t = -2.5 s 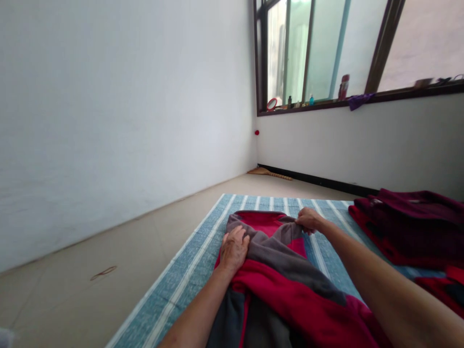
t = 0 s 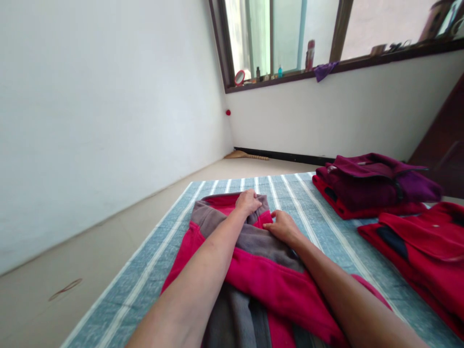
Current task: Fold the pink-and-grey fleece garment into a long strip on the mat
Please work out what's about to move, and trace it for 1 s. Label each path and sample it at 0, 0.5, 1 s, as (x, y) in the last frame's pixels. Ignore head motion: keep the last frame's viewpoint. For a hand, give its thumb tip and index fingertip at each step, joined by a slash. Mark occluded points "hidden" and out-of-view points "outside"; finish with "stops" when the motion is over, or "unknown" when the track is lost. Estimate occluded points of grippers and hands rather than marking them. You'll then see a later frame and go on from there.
right hand: (265, 225)/(268, 221) (259, 222)/(257, 214) (252, 220)/(257, 206)

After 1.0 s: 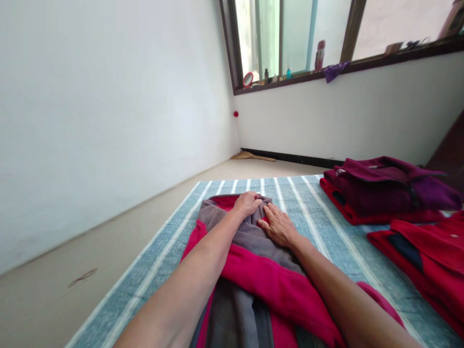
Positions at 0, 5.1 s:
pink-and-grey fleece garment: (245, 275) (237, 306)
left hand: (262, 200)/(260, 200) (214, 275)/(217, 273)

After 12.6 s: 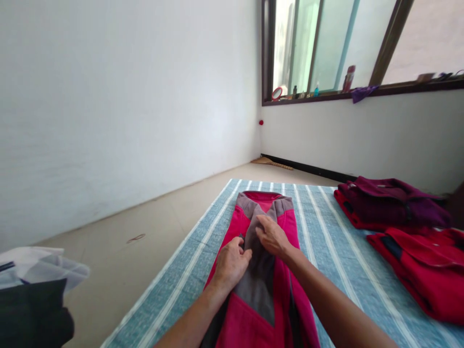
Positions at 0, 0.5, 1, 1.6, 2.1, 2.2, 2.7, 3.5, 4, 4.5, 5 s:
pink-and-grey fleece garment: (262, 267) (259, 252) (265, 243) (266, 239) (264, 241) stops
left hand: (248, 251)/(247, 243) (252, 253)/(251, 256) (248, 235)/(249, 226) (251, 221)/(260, 221) (247, 220)/(246, 219) (246, 220)/(246, 219) (246, 221)/(246, 219) (246, 219)/(250, 218) (242, 219)/(246, 215) (242, 219)/(246, 216) (244, 218)/(249, 215)
right hand: (259, 229)/(253, 220) (264, 224)/(262, 216) (273, 221)/(269, 220) (273, 221)/(271, 217) (258, 247)/(252, 222) (255, 247)/(252, 220) (249, 234)/(250, 222) (251, 228)/(249, 228) (244, 233)/(245, 235) (248, 237)/(250, 236) (248, 242)/(248, 245)

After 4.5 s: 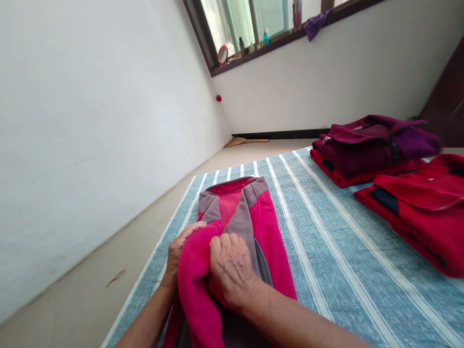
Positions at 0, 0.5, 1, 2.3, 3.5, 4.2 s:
pink-and-grey fleece garment: (235, 260) (236, 261) (236, 265) (234, 275) (242, 295) (227, 293)
left hand: (198, 239)/(205, 230) (201, 237)/(210, 227) (224, 228)/(232, 229) (239, 236)/(239, 223) (217, 298)/(216, 266) (253, 324)/(260, 294)
right hand: (211, 262)/(212, 260) (210, 272)/(211, 275) (218, 294)/(215, 270) (247, 264)/(241, 272) (221, 248)/(226, 228) (229, 251)/(223, 242)

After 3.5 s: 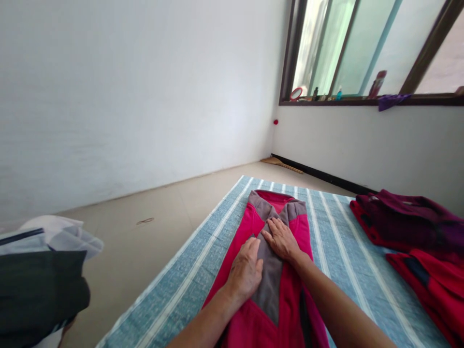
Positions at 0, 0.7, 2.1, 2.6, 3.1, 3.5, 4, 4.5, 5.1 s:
pink-and-grey fleece garment: (271, 271) (266, 260) (275, 256) stops
left hand: (258, 260)/(262, 240) (290, 283)/(296, 270) (271, 230)/(270, 233) (271, 232)/(271, 236) (269, 237)/(269, 240) (269, 237)/(269, 241) (266, 234)/(267, 238) (274, 247)/(276, 242) (261, 247)/(270, 245)
right hand: (263, 231)/(267, 221) (272, 235)/(267, 228) (281, 232)/(282, 235) stops

